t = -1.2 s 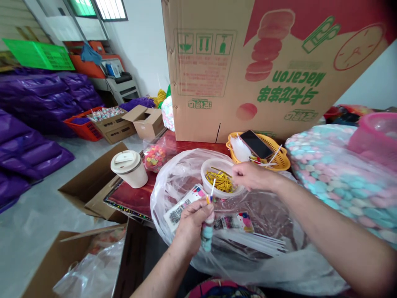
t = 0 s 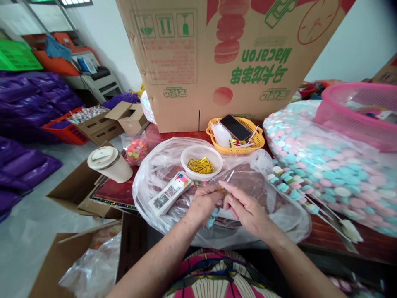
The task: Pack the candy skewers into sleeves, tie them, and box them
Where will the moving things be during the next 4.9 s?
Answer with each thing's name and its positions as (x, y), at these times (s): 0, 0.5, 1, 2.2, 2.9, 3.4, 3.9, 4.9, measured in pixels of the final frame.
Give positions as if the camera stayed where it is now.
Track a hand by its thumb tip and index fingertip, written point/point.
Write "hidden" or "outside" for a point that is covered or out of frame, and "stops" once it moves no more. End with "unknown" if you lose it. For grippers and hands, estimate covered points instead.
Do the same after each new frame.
sleeved pastel candy skewer: (215, 210) (217, 214) (218, 229) (253, 225) (260, 186) hidden hidden hidden
clear printed candy sleeve: hidden hidden hidden hidden hidden hidden (220, 197) (241, 194)
gold twist tie: (221, 189) (223, 193) (229, 206) hidden hidden hidden hidden hidden
left hand: (227, 194)/(226, 202) (226, 198)/(223, 208) (228, 213)/(234, 202) (204, 170)/(245, 189) (260, 212)/(253, 213) (240, 195)/(232, 190) (218, 200)/(215, 194) (237, 189)/(238, 193)
right hand: (226, 197)/(215, 183) (226, 197)/(226, 177) (228, 213)/(223, 218) (260, 222)/(256, 226) (270, 225)/(277, 226) unknown

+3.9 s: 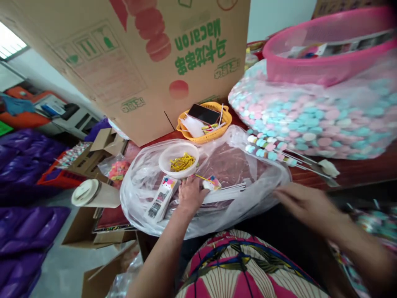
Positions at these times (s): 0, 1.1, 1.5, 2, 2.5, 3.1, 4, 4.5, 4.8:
candy skewer with pink, blue and green pieces: (267, 154) (267, 154) (267, 154) (267, 154) (262, 151) (255, 162) (257, 173) (255, 181) (245, 185)
clear printed candy sleeve: (208, 185) (222, 176) (223, 174) (224, 176) (221, 177) (218, 178) (220, 179) (226, 186) (225, 191)
left hand: (206, 189)/(202, 185) (217, 173)/(220, 176) (229, 179)/(226, 179) (229, 179)/(228, 181) unknown

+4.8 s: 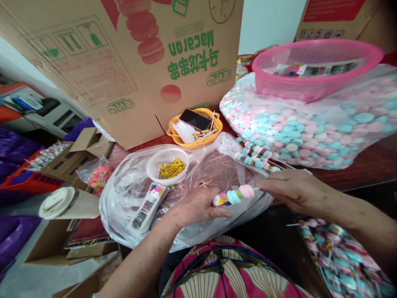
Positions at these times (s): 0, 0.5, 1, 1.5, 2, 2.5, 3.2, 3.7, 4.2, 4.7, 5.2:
candy skewer with pink, blue and green pieces: (234, 196) (230, 204) (221, 202) (211, 208) (208, 200) (210, 192) (206, 200) (206, 212) (208, 208) (201, 219) (192, 245)
clear printed candy sleeve: (214, 202) (218, 212) (209, 207) (206, 210) (204, 201) (207, 192) (205, 200) (207, 211) (209, 207) (201, 220) (193, 246)
left hand: (232, 216)/(223, 203) (234, 248)/(223, 222) (221, 209)/(228, 183) (227, 236)/(217, 218) (212, 214)/(214, 202) (211, 194)/(204, 184) (224, 204)/(219, 189) (213, 199)/(216, 203) (208, 190)/(210, 199) (215, 207)/(215, 216) (207, 227)/(207, 238)
right hand: (268, 188)/(256, 191) (260, 184)/(245, 182) (252, 193)/(242, 196) (242, 196)/(231, 198) (239, 195)/(230, 196) (242, 192)/(233, 195) (233, 190)/(236, 197) (228, 191)/(240, 200) (219, 196)/(215, 196) (210, 203)/(213, 210) (208, 230)/(197, 221)

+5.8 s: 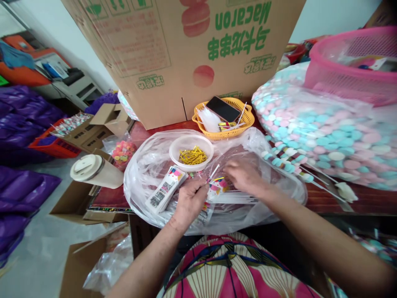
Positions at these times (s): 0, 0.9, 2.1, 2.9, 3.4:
candy skewer with pink, blue and green pieces: (203, 207) (216, 207) (214, 220) (215, 216) (228, 217)
clear printed candy sleeve: (203, 209) (215, 208) (212, 223) (214, 219) (228, 219)
gold twist tie: (217, 180) (222, 186) (227, 200) (229, 194) (229, 189)
left hand: (209, 188)/(212, 193) (223, 190)/(222, 199) (229, 203)/(229, 204) (239, 194)/(237, 194) (234, 186)/(227, 186)
right hand: (226, 176)/(225, 182) (223, 192)/(225, 168) (223, 206)/(218, 209) (231, 194)/(238, 206) (235, 195)/(229, 200)

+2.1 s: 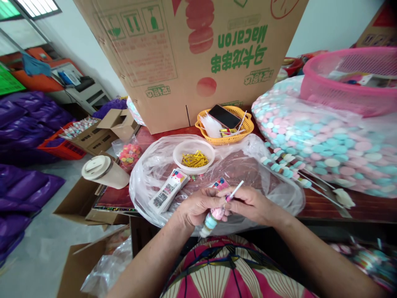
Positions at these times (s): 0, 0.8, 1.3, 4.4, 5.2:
candy skewer with pink, blue and green pieces: (214, 217) (215, 214) (227, 215) hidden hidden
clear printed candy sleeve: (212, 219) (214, 216) (227, 218) hidden hidden
gold twist tie: (226, 198) (228, 193) (228, 189) hidden hidden
left hand: (228, 201)/(229, 203) (237, 193)/(236, 194) (234, 186)/(227, 187) (217, 191)/(210, 191) (214, 185)/(211, 187)
right hand: (223, 204)/(218, 207) (230, 194)/(237, 206) (234, 195)/(229, 200) (293, 206)/(287, 204) (238, 186)/(237, 184)

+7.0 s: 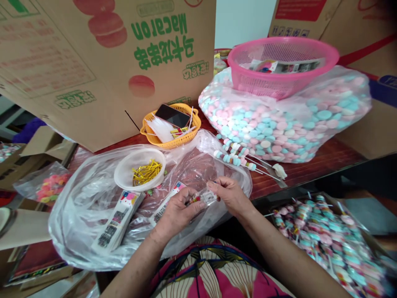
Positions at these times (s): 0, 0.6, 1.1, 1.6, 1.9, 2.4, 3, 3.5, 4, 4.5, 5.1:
candy skewer with blue, white and brown pieces: (232, 159) (232, 160) (231, 161) (231, 157) (215, 171) (217, 183) (219, 190) (205, 202) (210, 199) (205, 202) (198, 203)
clear printed candy sleeve: (198, 199) (182, 192) (182, 198) (170, 200) (171, 202) (177, 202) (183, 212) (185, 215) (196, 210) (192, 214) (193, 210)
left hand: (206, 204)/(199, 205) (174, 202)/(180, 202) (176, 203)/(180, 205) (157, 204)/(164, 206) (158, 207)/(166, 206) (166, 208)/(170, 210) (173, 215)/(172, 228) (197, 229)/(192, 216) (207, 221)/(202, 202) (200, 237)/(202, 216) (210, 227)/(212, 195)
right hand: (207, 182)/(218, 195) (252, 166)/(250, 171) (186, 190)/(193, 194) (225, 183)/(223, 185) (230, 184)/(224, 183) (246, 176)/(233, 174) (248, 175)/(230, 176) (231, 192)/(220, 194) (236, 192)/(231, 199) (234, 188)/(225, 191) (221, 194)/(215, 200)

